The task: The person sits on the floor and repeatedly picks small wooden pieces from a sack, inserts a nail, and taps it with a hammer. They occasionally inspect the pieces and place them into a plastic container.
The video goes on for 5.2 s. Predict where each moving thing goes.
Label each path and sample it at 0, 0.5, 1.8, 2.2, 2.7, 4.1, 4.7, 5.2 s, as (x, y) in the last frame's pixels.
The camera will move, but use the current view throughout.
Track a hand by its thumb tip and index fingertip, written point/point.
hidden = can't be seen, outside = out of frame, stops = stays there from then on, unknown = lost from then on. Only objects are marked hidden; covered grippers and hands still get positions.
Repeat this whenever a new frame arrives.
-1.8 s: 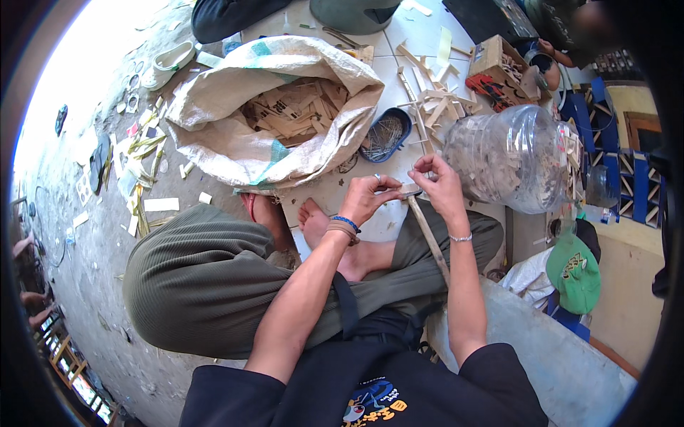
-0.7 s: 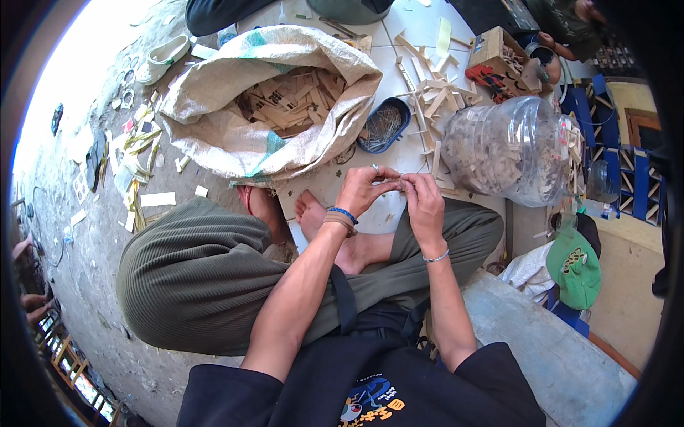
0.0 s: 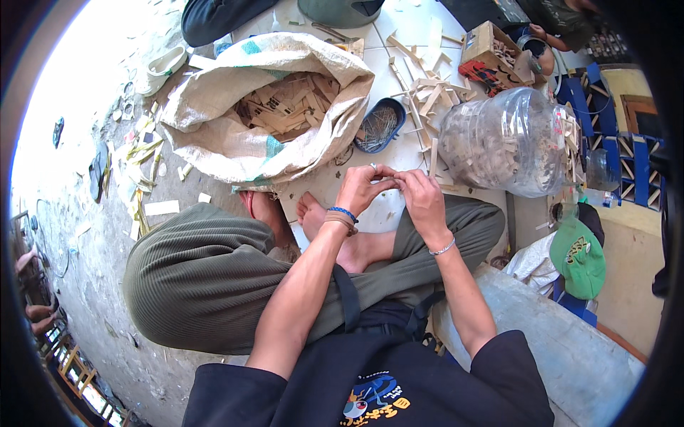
wooden-handled hammer: (423, 204) (423, 204) (423, 204) (423, 204) (453, 208) (454, 200) (451, 203) (455, 174)
right hand: (402, 183)/(400, 176) (409, 173)/(412, 163) (400, 174)/(402, 170) (407, 172)/(410, 169) (426, 220)/(438, 220) (424, 225)/(434, 201) (421, 226)/(431, 203) (415, 175)/(421, 179)

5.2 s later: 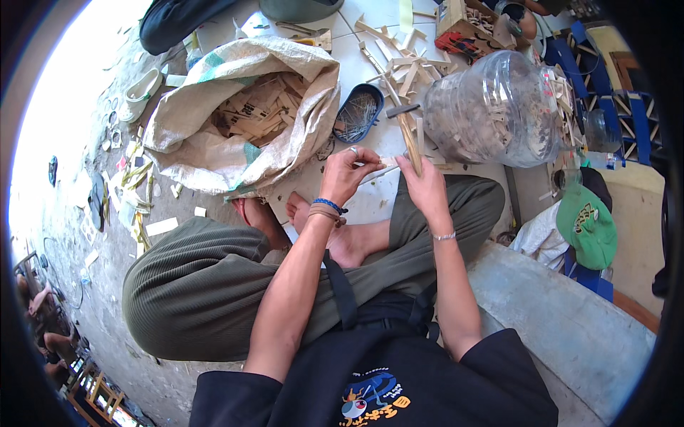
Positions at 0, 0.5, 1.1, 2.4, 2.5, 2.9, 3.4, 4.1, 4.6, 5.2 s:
wooden-handled hammer: (415, 156) (407, 156) (407, 155) (417, 155) (422, 170) (409, 193) (403, 193) (420, 167) (410, 157) (410, 156)
right hand: (401, 159)/(409, 162) (392, 154)/(398, 166) (391, 154)/(397, 162) (410, 166)/(418, 150) (418, 185)/(428, 158) (412, 213)/(418, 184) (412, 212)/(415, 184) (408, 171)/(416, 163) (395, 155)/(401, 167) (395, 156)/(398, 165)

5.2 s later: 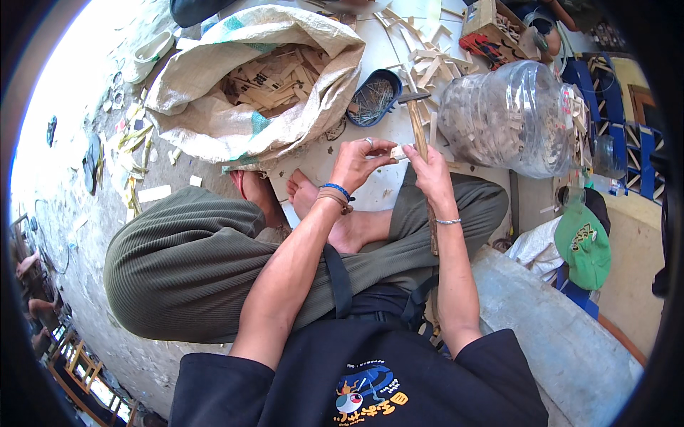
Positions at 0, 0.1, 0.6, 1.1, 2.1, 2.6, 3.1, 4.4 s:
wooden-handled hammer: (422, 148) (422, 148) (422, 148) (421, 148) (422, 181) (432, 184) (416, 178) (436, 162)
right hand: (406, 147)/(407, 156) (405, 146)/(408, 155) (406, 146)/(408, 152) (406, 146)/(410, 150) (421, 202)/(430, 173) (423, 203)/(435, 176) (417, 200)/(424, 169) (422, 159)/(424, 162)

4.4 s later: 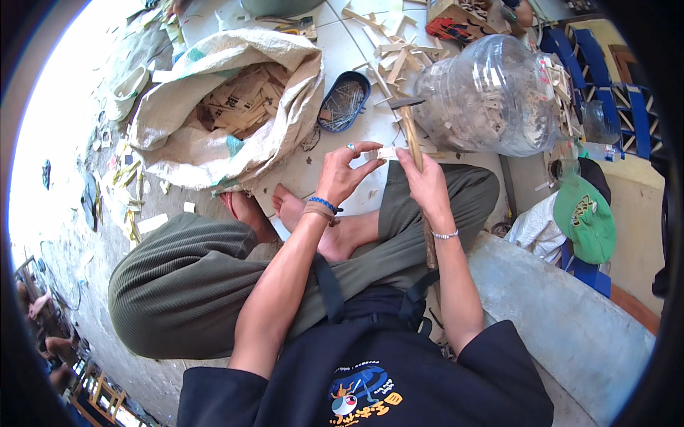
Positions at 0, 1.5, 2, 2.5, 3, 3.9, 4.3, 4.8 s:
wooden-handled hammer: (416, 156) (413, 144) (407, 140) (392, 123) (380, 139) (378, 135) (379, 134) (392, 133)
small wooden strip assembly: (387, 154) (392, 186) (387, 177) (374, 137) (360, 136) stops
left hand: (381, 162)/(376, 145) (383, 208)/(387, 188) (378, 193)/(373, 176) (370, 148)/(367, 141) (361, 150)/(358, 144) (366, 149)/(362, 127) (365, 149)/(365, 134) (367, 149)/(367, 137)
right hand: (400, 156)/(405, 157) (408, 174)/(391, 162) (397, 164)/(389, 150) (388, 136)/(391, 126) (374, 147)/(377, 146) (375, 147)/(376, 145) (375, 146)/(379, 145) (388, 146)/(393, 141)

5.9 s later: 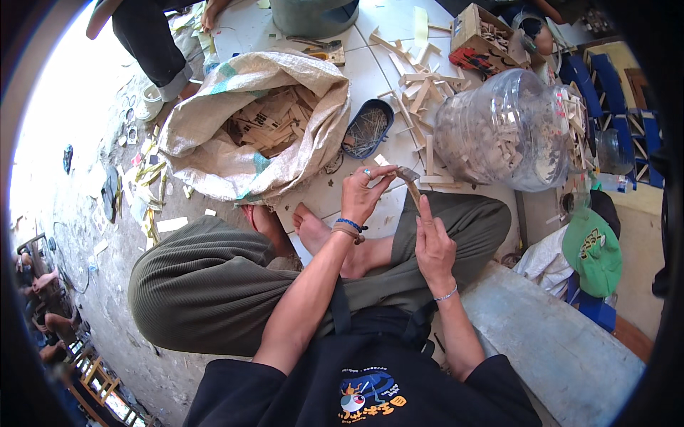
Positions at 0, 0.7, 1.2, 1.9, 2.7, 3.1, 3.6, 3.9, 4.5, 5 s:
wooden-handled hammer: (417, 199) (420, 198) (419, 198) (422, 198) (414, 196) (424, 194) (421, 192) (432, 191) (424, 192) (413, 196)
left hand: (391, 178)/(393, 164) (391, 178)/(392, 163) (390, 178)/(391, 164) (391, 177)/(394, 162) (393, 176)/(395, 159) (391, 174)/(377, 139) (390, 174)/(383, 143) stops
right hand: (418, 223)/(421, 196) (422, 223)/(423, 196) (420, 221)/(422, 194) (422, 220)/(424, 194) (419, 216)/(419, 190) (422, 215)/(425, 189) (423, 213)/(426, 186) (428, 211)/(436, 185) (424, 212)/(429, 184) (420, 214)/(424, 186)

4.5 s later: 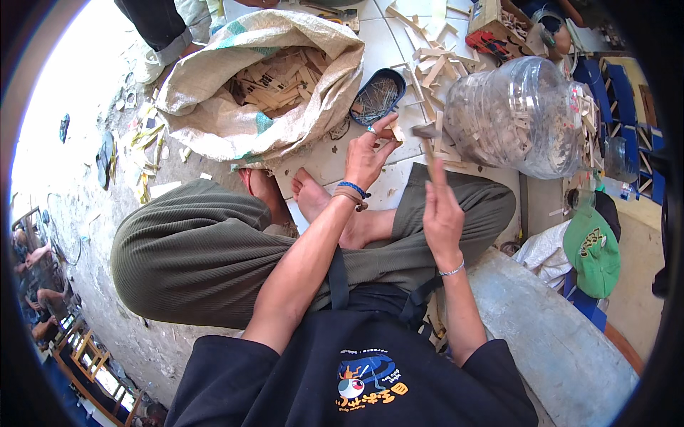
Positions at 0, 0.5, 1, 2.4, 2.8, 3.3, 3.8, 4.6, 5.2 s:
wooden-handled hammer: (433, 165) (421, 169) (446, 181) (439, 216) (440, 206) (428, 196) (395, 183) (437, 129) (437, 129)
small wooden strip assembly: (398, 132) (398, 133) (403, 121) (405, 143) (454, 39) (440, 32) (440, 32) (447, 30) outside
left hand: (396, 145)/(394, 114) (397, 144)/(394, 113) (407, 138)/(394, 105) (411, 125)/(387, 100) (447, 63)/(428, 19) (307, 56)/(312, 40) (336, 130)/(343, 117) (431, 40)/(437, 44) (360, 2)/outside
right hand: (430, 187)/(439, 158) (426, 189)/(432, 160) (432, 178)/(445, 164) (422, 219)/(430, 210) (419, 208)/(426, 201) (404, 206)/(419, 189) (384, 200)/(392, 178) (430, 83)/(434, 75) (430, 11)/(436, 13)

